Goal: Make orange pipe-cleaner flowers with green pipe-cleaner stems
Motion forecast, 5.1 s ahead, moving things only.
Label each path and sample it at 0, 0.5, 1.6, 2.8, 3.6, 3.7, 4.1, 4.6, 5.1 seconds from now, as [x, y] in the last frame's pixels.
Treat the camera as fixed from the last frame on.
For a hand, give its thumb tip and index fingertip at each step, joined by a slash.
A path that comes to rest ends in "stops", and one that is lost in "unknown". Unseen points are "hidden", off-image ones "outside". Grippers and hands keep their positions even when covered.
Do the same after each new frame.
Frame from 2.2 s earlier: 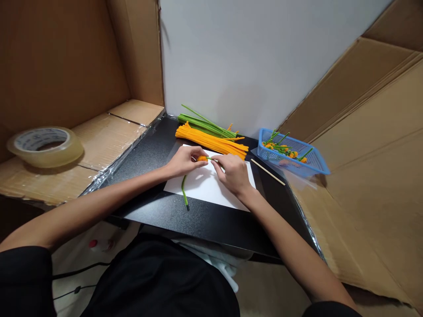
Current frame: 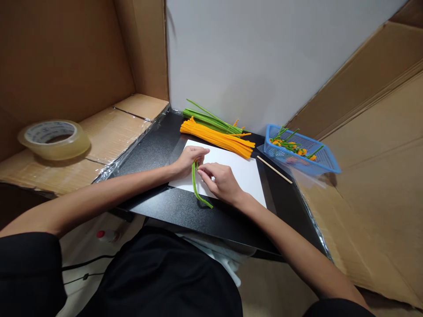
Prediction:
orange pipe-cleaner flower with green stem: [195, 166] [208, 156] [207, 157] [211, 158] [211, 153] [212, 153] [214, 154] [215, 156] [215, 158]
left hand: [215, 150]/[196, 159] [212, 158]/[208, 158] [211, 156]/[207, 162] [219, 157]/[213, 156] [213, 149]/[203, 149] [213, 150]/[203, 150] [216, 157]/[206, 155] [218, 162]/[208, 157] [219, 164]/[208, 158]
right hand: [200, 172]/[198, 175] [214, 164]/[215, 169] [210, 168]/[212, 178] [215, 158]/[213, 155] [211, 161]/[209, 158] [212, 159]/[210, 156] [216, 156]/[213, 155] [219, 157]/[216, 156] [219, 155]/[217, 157]

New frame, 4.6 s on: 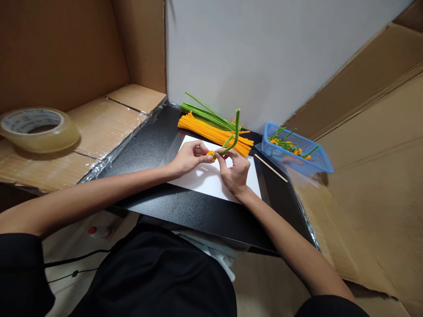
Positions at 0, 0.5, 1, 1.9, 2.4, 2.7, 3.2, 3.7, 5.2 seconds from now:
left hand: [218, 159]/[207, 154] [217, 162]/[206, 155] [217, 154]/[213, 148] [215, 157]/[212, 156] [216, 157]/[211, 157] [216, 156]/[211, 157] [212, 160]/[212, 159] [207, 161]/[208, 162] [212, 161]/[211, 165]
right hand: [218, 154]/[215, 153] [218, 153]/[215, 154] [212, 153]/[216, 147] [213, 158]/[209, 160] [213, 159]/[210, 160] [212, 158]/[209, 158] [213, 157]/[211, 156] [213, 161]/[211, 164] [216, 154]/[218, 156]

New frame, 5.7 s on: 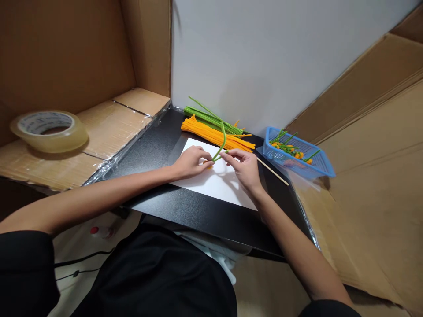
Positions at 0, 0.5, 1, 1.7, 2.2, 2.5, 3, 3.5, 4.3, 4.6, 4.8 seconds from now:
orange pipe-cleaner flower with green stem: [217, 156] [219, 161] [218, 162] [222, 166] [220, 161] [220, 158] [223, 157] [224, 155] [219, 151] [218, 154] [219, 156]
left hand: [213, 162]/[212, 164] [215, 169]/[215, 171] [219, 172]/[218, 174] [218, 176]/[216, 178] [218, 171]/[214, 172] [220, 165]/[213, 167] [222, 166]/[214, 169] [215, 163]/[211, 167] [217, 158]/[212, 157] [218, 159]/[215, 159] [218, 163]/[216, 160]
right hand: [221, 152]/[223, 157] [222, 153]/[221, 155] [219, 166]/[216, 160] [219, 172]/[216, 168] [223, 158]/[222, 158] [224, 151]/[220, 155] [233, 147]/[236, 147] [247, 139]/[249, 139] [222, 151]/[223, 149] [226, 150]/[228, 150] [227, 149]/[229, 149]

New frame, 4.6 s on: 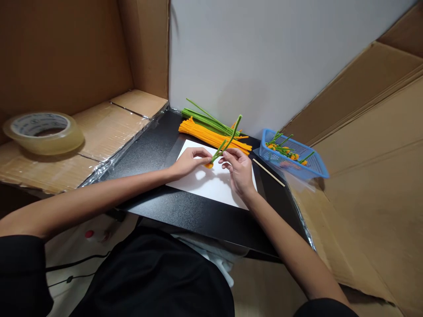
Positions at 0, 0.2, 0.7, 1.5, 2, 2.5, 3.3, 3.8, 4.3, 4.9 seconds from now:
left hand: [215, 161]/[213, 161] [215, 165]/[213, 162] [216, 167]/[215, 160] [216, 170]/[213, 162] [216, 170]/[214, 162] [215, 165]/[211, 159] [217, 170]/[212, 162] [216, 169]/[213, 160] [213, 168]/[214, 158] [213, 164]/[212, 158]
right hand: [223, 152]/[225, 152] [224, 151]/[226, 151] [217, 156]/[221, 154] [218, 157]/[224, 154] [219, 158]/[221, 151] [221, 159]/[216, 155] [219, 167]/[212, 169] [220, 166]/[213, 168] [221, 165]/[212, 164] [217, 164]/[213, 161]

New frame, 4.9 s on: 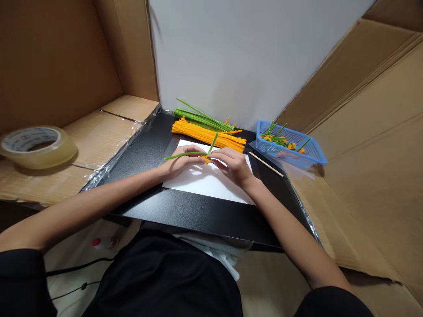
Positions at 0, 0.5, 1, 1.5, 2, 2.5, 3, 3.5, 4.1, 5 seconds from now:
left hand: [207, 161]/[206, 156] [208, 163]/[207, 158] [208, 165]/[205, 161] [209, 164]/[203, 159] [211, 164]/[205, 157] [207, 160]/[206, 158] [209, 167]/[206, 163] [208, 165]/[205, 162] [208, 167]/[203, 163] [207, 163]/[205, 166]
right hand: [211, 161]/[207, 158] [212, 162]/[207, 162] [212, 164]/[205, 165] [210, 160]/[209, 161] [209, 159]/[209, 160] [210, 163]/[206, 161] [211, 166]/[207, 168] [210, 165]/[205, 166] stops

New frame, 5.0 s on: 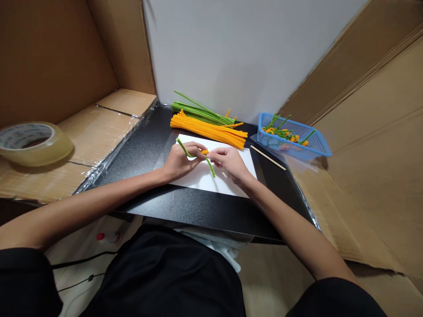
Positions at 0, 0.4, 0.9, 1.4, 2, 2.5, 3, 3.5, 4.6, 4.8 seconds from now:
orange pipe-cleaner flower with green stem: [206, 155] [206, 152] [205, 149] [205, 150] [206, 150] [208, 151] [205, 156] [206, 153] [208, 147] [208, 147]
left hand: [207, 157]/[205, 161] [209, 155]/[203, 156] [207, 153]/[202, 153] [210, 155]/[201, 148] [209, 152]/[205, 147] [204, 156]/[207, 156] [204, 155]/[201, 157] [206, 155]/[202, 153] stops
right hand: [207, 156]/[207, 159] [208, 155]/[208, 156] [207, 151]/[208, 154] [207, 153]/[207, 148] [206, 152]/[207, 150] [210, 150]/[212, 148] [205, 152]/[209, 151] [205, 156]/[206, 148] [210, 147]/[211, 147] [210, 148]/[212, 147]

